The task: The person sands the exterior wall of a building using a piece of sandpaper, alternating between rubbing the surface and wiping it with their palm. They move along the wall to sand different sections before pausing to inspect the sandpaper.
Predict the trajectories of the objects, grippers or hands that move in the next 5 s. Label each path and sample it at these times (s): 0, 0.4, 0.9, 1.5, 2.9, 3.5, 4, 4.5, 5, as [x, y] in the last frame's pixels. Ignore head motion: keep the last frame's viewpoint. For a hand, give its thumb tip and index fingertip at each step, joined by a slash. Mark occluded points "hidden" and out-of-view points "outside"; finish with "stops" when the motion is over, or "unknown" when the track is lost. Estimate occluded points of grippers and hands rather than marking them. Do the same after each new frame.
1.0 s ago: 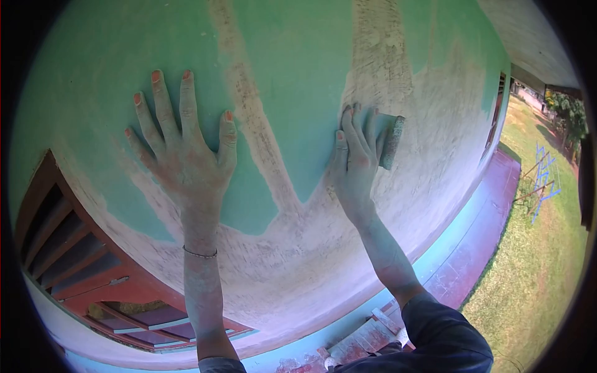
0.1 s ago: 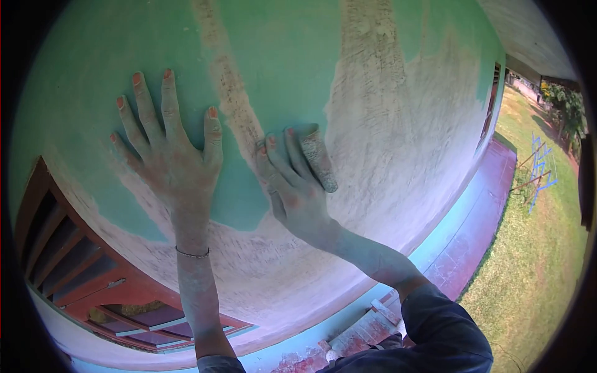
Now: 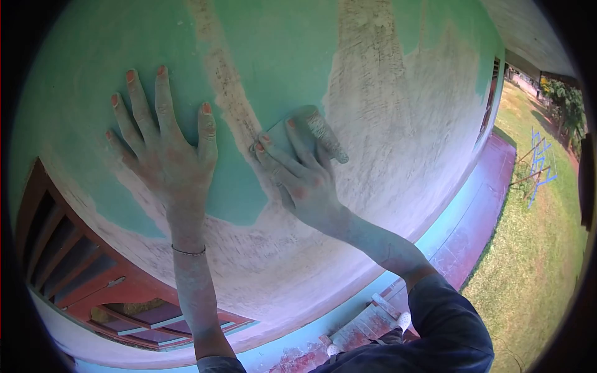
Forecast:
folded sandpaper sheet: [304, 138] [306, 132] [378, 113] [292, 147] [304, 146] [324, 131] [323, 125] [346, 116] [305, 138]
right hand: [279, 169]/[270, 142] [280, 170]/[272, 142] [329, 120]/[333, 95] [275, 185]/[257, 166] [279, 184]/[269, 159] [296, 155]/[292, 122] [312, 150]/[304, 123] [314, 144]/[306, 119] [296, 175]/[282, 151]

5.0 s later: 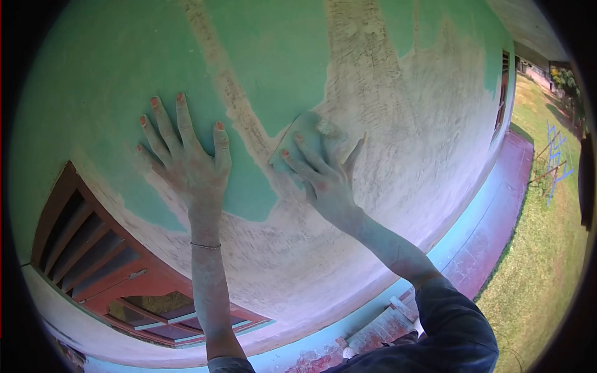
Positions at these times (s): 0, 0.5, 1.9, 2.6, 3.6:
folded sandpaper sheet: [308, 142] [351, 115] [365, 125] [359, 282] [281, 331]
left hand: [218, 121]/[181, 93] [216, 121]/[181, 95] [217, 122]/[180, 94] [341, 284]/[351, 272] [274, 330]/[279, 325]
right hand: [301, 175]/[288, 154] [318, 146]/[314, 123] [365, 144]/[361, 134] [370, 275]/[363, 272] [327, 324]/[317, 308]

